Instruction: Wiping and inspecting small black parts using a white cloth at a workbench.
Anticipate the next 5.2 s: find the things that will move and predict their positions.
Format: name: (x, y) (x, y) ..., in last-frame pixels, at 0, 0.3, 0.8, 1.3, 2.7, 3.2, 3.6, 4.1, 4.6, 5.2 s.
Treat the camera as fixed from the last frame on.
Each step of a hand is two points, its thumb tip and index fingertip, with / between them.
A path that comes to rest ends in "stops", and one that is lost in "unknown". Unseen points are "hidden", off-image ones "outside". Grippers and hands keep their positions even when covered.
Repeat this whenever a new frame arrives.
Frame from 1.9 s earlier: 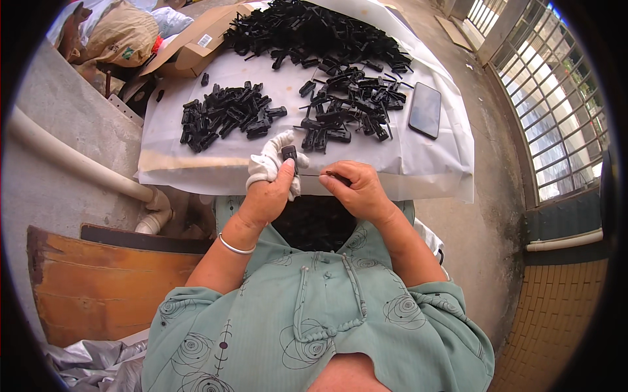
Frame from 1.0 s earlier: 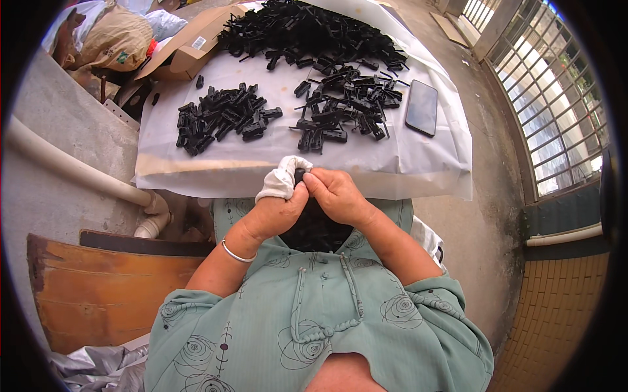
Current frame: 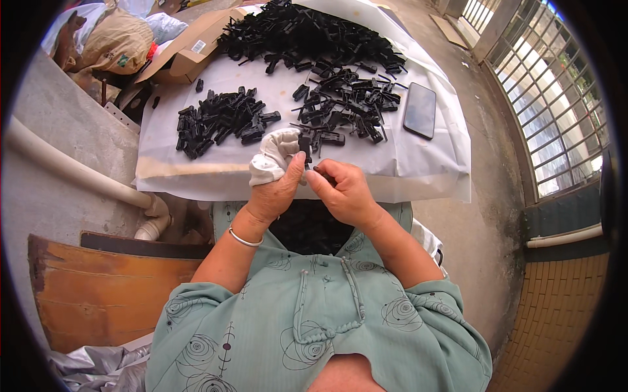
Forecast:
small trimming knife: (320, 171) (330, 161) (328, 169) (327, 176) hidden hidden hidden hidden hidden hidden
black plastic part: (305, 148) (314, 172) (306, 171) (291, 160) (297, 176) (283, 140) hidden hidden hidden hidden
black plastic part: (333, 139) (333, 139) (333, 139) (333, 139) (333, 139) (333, 139) (339, 157) (314, 175) (311, 172) (310, 167)
left hand: (303, 153)/(295, 132) (317, 182)/(320, 158) (308, 177)/(309, 155) (294, 163)/(294, 143) (299, 188)/(305, 176) (287, 147)/(288, 119) (291, 164)/(298, 159) (311, 167)/(313, 156) (313, 182)/(313, 171) (315, 169)/(312, 150)
right hand: (308, 175)/(320, 182) (317, 159)/(330, 164) (312, 166)/(316, 181) (320, 179)/(320, 174) (307, 178)/(311, 187) (319, 157)/(325, 161) (343, 163)/(350, 155) (313, 188)/(314, 171) (315, 175)/(321, 184) (320, 170)/(317, 176)

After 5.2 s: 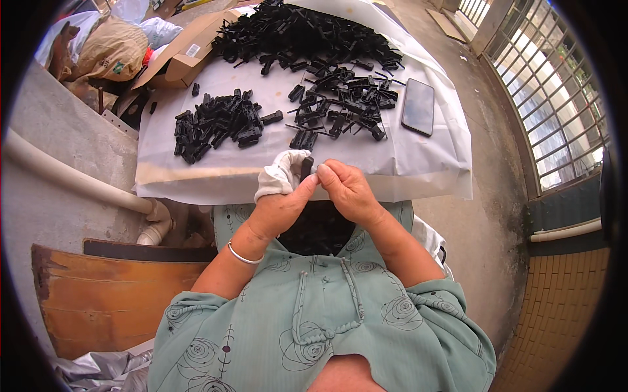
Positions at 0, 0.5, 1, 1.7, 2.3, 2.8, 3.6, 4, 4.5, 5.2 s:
black plastic part: (306, 169) (302, 177) (301, 177) (265, 150) hidden hidden hidden hidden hidden hidden
black plastic part: (308, 141) (308, 141) (308, 141) (308, 141) (291, 156) (317, 178) (308, 169) (304, 167) (301, 171) (266, 141)
left hand: (313, 171)/(308, 151) (299, 178)/(308, 159) (305, 184)/(311, 168) (273, 157)/(270, 133) (298, 162)/(300, 149) (318, 181)/(320, 168) (308, 178)/(309, 161) (310, 172)/(306, 152) (301, 178)/(309, 159) (274, 149)/(268, 120)
right hand: (318, 171)/(315, 177) (316, 187)/(319, 185) (311, 177)/(319, 189) (298, 169)/(308, 172) (331, 145)/(346, 141) (315, 179)/(316, 184) (311, 173)/(315, 181) (314, 171)/(311, 176) (310, 177)/(318, 178) (295, 169)/(299, 175)

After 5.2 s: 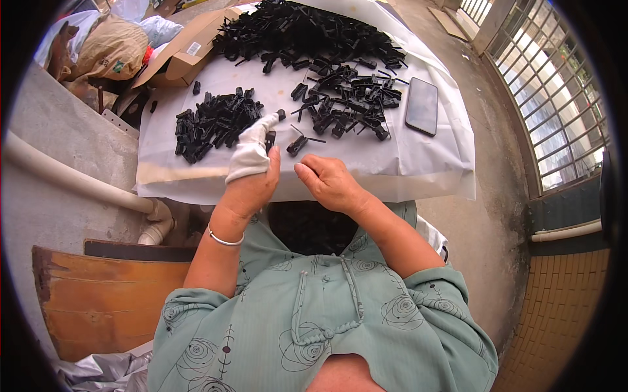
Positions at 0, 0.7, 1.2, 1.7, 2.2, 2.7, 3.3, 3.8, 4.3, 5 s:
black plastic part: (296, 146) (304, 177) (307, 166) (308, 167) (312, 168) (307, 162) (309, 173) (304, 170) (289, 155) hidden
left hand: (277, 148)/(271, 120) (285, 160)/(295, 157) (304, 162)/(305, 153) (308, 175)/(308, 159) (311, 179)/(312, 159) (311, 169)/(307, 148) (307, 180)/(323, 163) (305, 177)/(313, 164) (294, 162)/(294, 136) (307, 159)/(316, 155)
right hand: (298, 168)/(303, 174) (310, 173)/(300, 175) (303, 188)/(314, 179) (315, 175)/(323, 174) (315, 172)/(321, 180) (317, 165)/(315, 175) (316, 176)/(320, 167) (316, 176)/(320, 182) (318, 173)/(324, 178) (356, 145)/(362, 133)

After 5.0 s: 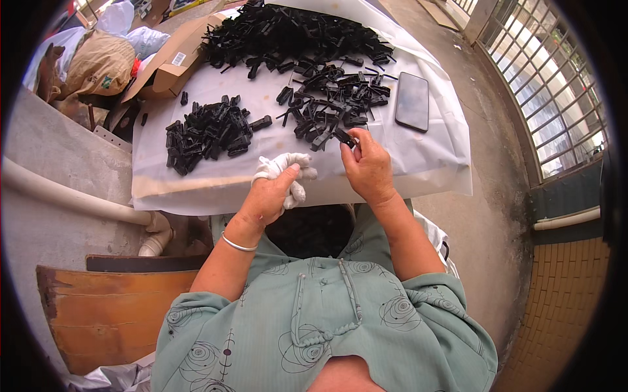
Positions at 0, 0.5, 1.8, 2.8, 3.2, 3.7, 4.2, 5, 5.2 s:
small trimming knife: hidden hidden (324, 165) hidden hidden hidden hidden (313, 192) (316, 202)
black plastic part: (344, 137) (307, 176) (311, 174) (300, 173) (302, 172) (299, 179) (300, 178) (281, 173) (286, 179)
left hand: (296, 164)/(305, 160) (293, 165)/(306, 167) (310, 183)/(310, 169) (300, 186)/(300, 168) (301, 185)/(301, 165) (300, 190)/(300, 168) (302, 188)/(302, 166) (287, 181)/(286, 159) (285, 185)/(290, 161)
right hand: (345, 147)/(351, 134) (321, 177)/(311, 163) (308, 168)/(318, 165) (308, 178)/(315, 186) (308, 178)/(316, 186) (304, 175)/(312, 186) (306, 179)/(310, 191) (309, 195)/(307, 186) (311, 207)/(308, 203)

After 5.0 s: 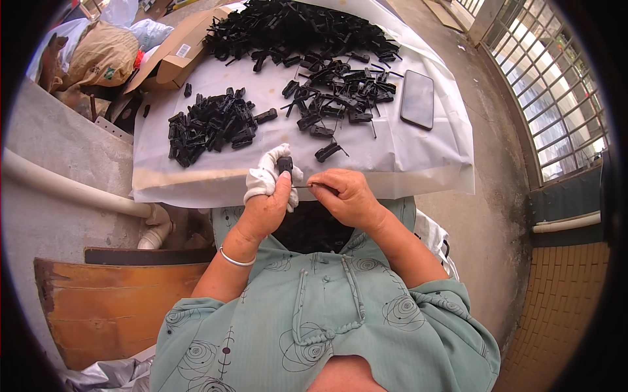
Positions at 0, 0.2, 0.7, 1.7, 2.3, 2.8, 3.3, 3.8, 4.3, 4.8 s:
small trimming knife: (316, 186) (319, 196) (317, 181) (349, 149) hidden hidden hidden hidden hidden (324, 179)
black plastic part: (285, 167) (290, 172) (291, 178) hidden hidden hidden hidden hidden hidden hidden
black plastic part: (327, 152) (327, 152) (327, 152) (327, 152) (325, 158) (329, 155) (316, 160) (309, 176) (303, 183) (293, 173)
left hand: (291, 175)/(289, 153) (289, 179)/(294, 155) (296, 187)/(303, 169) (297, 171)/(294, 157) (315, 167)/(311, 157) (323, 167)/(320, 156) (302, 158)/(302, 155) (309, 180)/(311, 165) (308, 189)/(309, 171) (303, 177)/(297, 165)
right hand: (312, 189)/(310, 180) (315, 201)/(311, 197) (306, 183)/(315, 188) (344, 146)/(342, 160) (330, 167)/(341, 171) (342, 151)/(353, 150) (319, 167)/(327, 161) (306, 187)/(317, 182) (312, 186)/(317, 194) (315, 185)/(316, 183)

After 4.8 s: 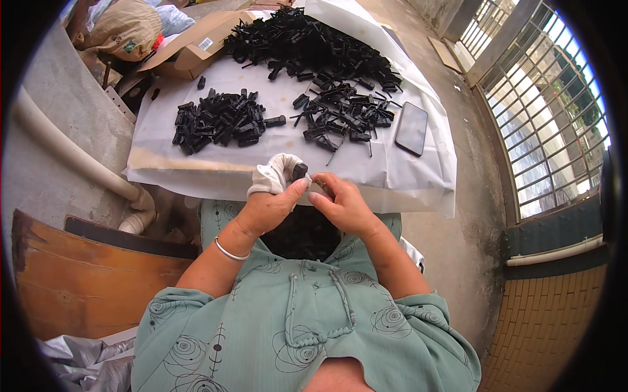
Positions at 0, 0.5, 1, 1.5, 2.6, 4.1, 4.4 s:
black plastic part: (299, 172) (304, 180) (304, 178) (307, 170) (286, 95) stops
black plastic part: (327, 144) (327, 144) (327, 144) (327, 144) (318, 168) (305, 172) (301, 169)
left hand: (306, 180)/(301, 168) (304, 190)/(316, 175) (301, 186)/(309, 175) (306, 179)/(312, 171) (315, 168)/(316, 159) (308, 176)/(316, 166) (301, 174)/(306, 160)
right hand: (313, 190)/(313, 188) (309, 189)/(316, 192) (306, 184)/(309, 196) (309, 179)/(312, 191) (317, 164)/(327, 168) (313, 173)/(316, 185) (308, 169)/(314, 179)

